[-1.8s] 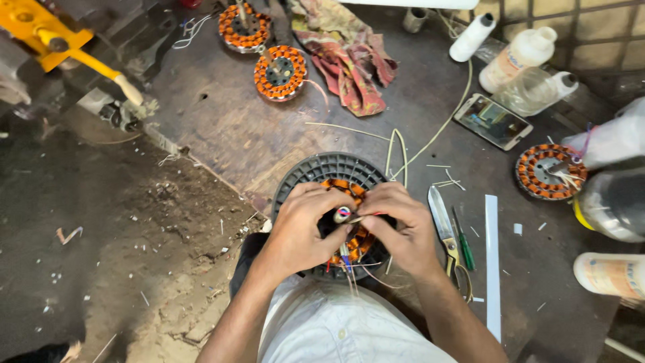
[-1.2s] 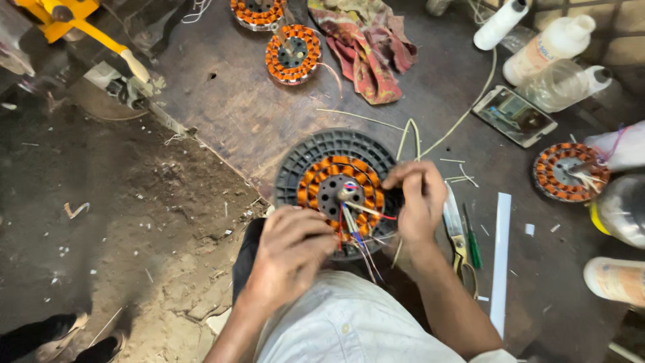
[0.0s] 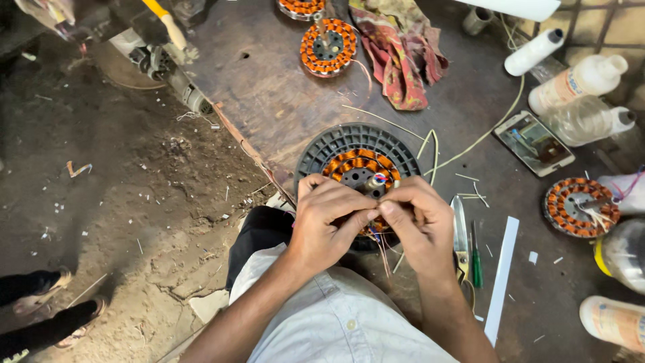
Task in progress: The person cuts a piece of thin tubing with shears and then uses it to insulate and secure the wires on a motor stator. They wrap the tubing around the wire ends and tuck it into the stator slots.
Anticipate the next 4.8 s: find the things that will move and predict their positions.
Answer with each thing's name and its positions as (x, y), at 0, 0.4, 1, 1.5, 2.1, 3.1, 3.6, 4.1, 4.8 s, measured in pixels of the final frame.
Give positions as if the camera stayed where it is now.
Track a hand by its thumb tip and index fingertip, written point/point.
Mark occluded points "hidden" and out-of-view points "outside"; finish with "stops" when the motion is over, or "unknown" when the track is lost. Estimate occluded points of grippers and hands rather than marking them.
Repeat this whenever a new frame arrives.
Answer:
copper-wound motor stator with sleeved lead wires: (363, 190) (388, 180) (387, 174) (362, 186) (364, 187) (361, 188) (361, 191) (365, 192) (366, 201)
gold smartphone: (534, 143) (534, 143) (534, 143) (534, 143) (534, 143) (534, 143) (534, 143) (534, 143) (541, 129)
left hand: (375, 213)/(375, 207) (399, 206)/(398, 201) (392, 208)/(391, 204) (374, 212)/(372, 206) (368, 202)/(358, 194) (371, 225)/(377, 213) (363, 231)/(369, 221) (361, 239)/(365, 233) (362, 243)/(350, 240)
right hand: (384, 204)/(386, 200) (416, 201)/(422, 194) (415, 191)/(422, 168) (399, 199)/(414, 174) (389, 202)/(391, 190) (372, 211)/(378, 202) (362, 221)/(376, 206) (611, 134)/(607, 135) (592, 132)/(570, 142)

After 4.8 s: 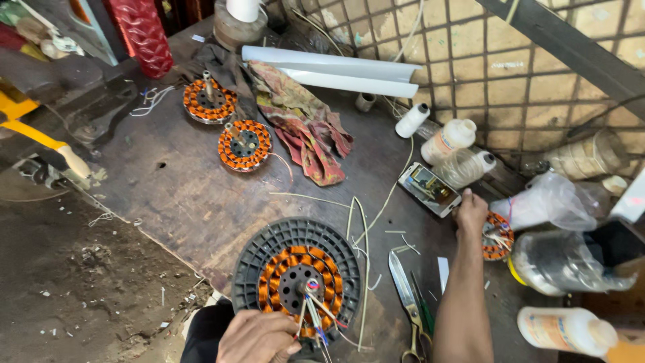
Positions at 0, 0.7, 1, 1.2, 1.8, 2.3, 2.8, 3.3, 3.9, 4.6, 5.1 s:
copper-wound motor stator with sleeved lead wires: (300, 288) (304, 299) (304, 299) (304, 299) (296, 279) (292, 274) (300, 271) (300, 271) (299, 275) (296, 280) (293, 274)
gold smartphone: (430, 190) (366, 101) (364, 101) (365, 115) stops
right hand: (467, 184)/(456, 194) (397, 92)/(395, 100) (394, 94)/(390, 98) (401, 103)/(402, 98) (306, 325)/(303, 309) (356, 296)/(351, 272) (343, 297)/(350, 291) (341, 301)/(347, 296) (343, 326)/(341, 309) (346, 310)/(345, 307) (351, 296)/(348, 296)

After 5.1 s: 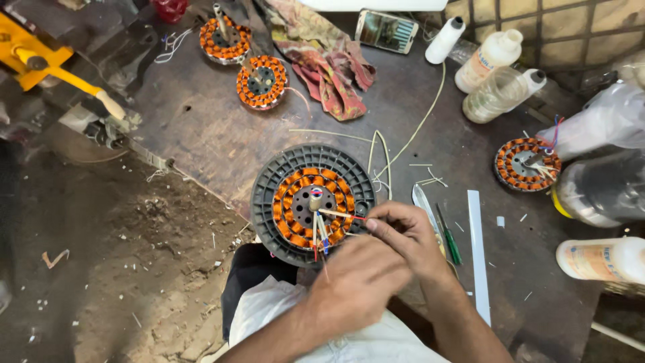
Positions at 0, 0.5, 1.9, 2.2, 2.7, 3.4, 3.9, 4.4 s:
left hand: (388, 288)/(397, 281) (352, 230)/(356, 219) (354, 234)/(356, 226) (353, 237)/(354, 226) (356, 242)/(358, 233) (353, 257)/(352, 249) stops
right hand: (370, 224)/(368, 225) (376, 227)/(374, 225) (371, 216)/(375, 219) (359, 225)/(362, 229) (363, 241)/(363, 233) (363, 258)/(365, 252) (364, 266)/(367, 259) (367, 259)/(368, 252)

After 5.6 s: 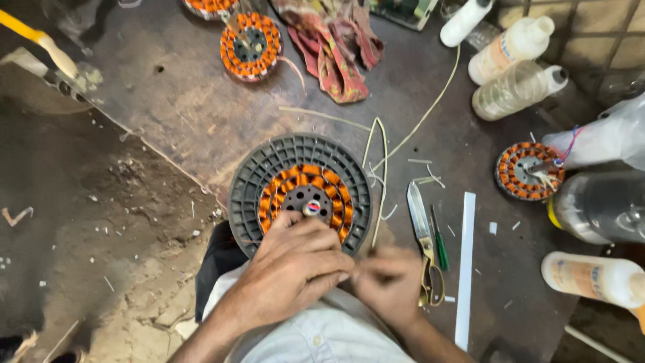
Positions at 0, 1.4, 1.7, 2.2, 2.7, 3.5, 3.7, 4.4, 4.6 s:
left hand: (344, 283)/(347, 273) (341, 276)/(346, 261) (338, 270)/(335, 253) (333, 269)/(338, 248) (267, 308)/(246, 270) (313, 282)/(301, 237) (325, 267)/(315, 228) (329, 252)/(327, 241) (326, 254)/(328, 240)
right hand: (357, 279)/(358, 270) (351, 292)/(361, 254) (344, 261)/(351, 251) (376, 252)/(383, 254) (318, 263)/(310, 248) (331, 244)/(331, 236) (343, 228)/(343, 227) (359, 233)/(359, 225) (348, 248)/(345, 233)

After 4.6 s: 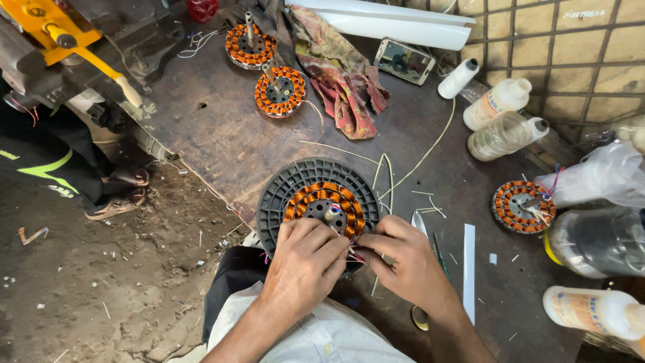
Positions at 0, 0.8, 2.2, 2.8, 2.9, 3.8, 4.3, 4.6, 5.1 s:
copper-wound motor stator with sleeved lead wires: (324, 220) (326, 213) (326, 212) (325, 204) (327, 207) (327, 205) (324, 202) (328, 206) (328, 207)
right hand: (362, 256)/(361, 241) (365, 246)/(364, 247) (360, 251)/(362, 246) (362, 248)/(365, 243) (362, 254)/(365, 249) (366, 265)/(369, 259) (367, 260)/(368, 254) (371, 269)/(371, 263) (375, 274)/(376, 269)

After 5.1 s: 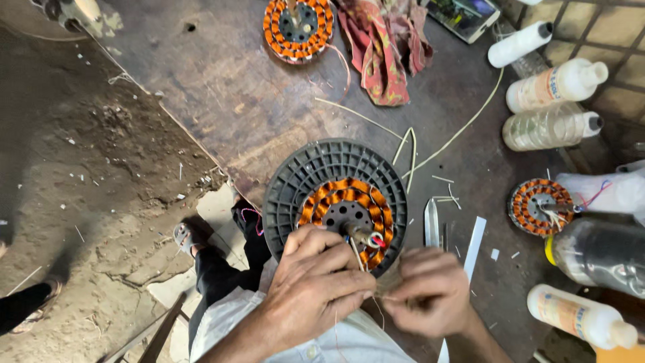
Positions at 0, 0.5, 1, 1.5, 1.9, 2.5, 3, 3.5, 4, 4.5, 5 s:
copper-wound motor stator with sleeved lead wires: (347, 224) (346, 230) (342, 238) (349, 245) (347, 247) (336, 242) (339, 239) (339, 248) (337, 249) (345, 244) (345, 243)
left hand: (368, 298)/(370, 287) (359, 293)/(355, 277) (353, 290)/(349, 285) (332, 309)/(314, 271) (332, 325)/(307, 267) (359, 287)/(364, 271) (343, 278)/(349, 268) (346, 289)/(359, 280) (353, 284)/(358, 280) (367, 296)/(386, 280) (367, 296)/(388, 286)
right hand: (385, 301)/(387, 295) (367, 299)/(368, 274) (362, 273)/(370, 273) (440, 331)/(434, 245) (446, 276)/(413, 194) (368, 275)/(375, 270) (364, 274)/(376, 270) (371, 287)/(379, 290) (368, 295)/(372, 289) (380, 291)/(387, 283) (387, 283)/(392, 284)

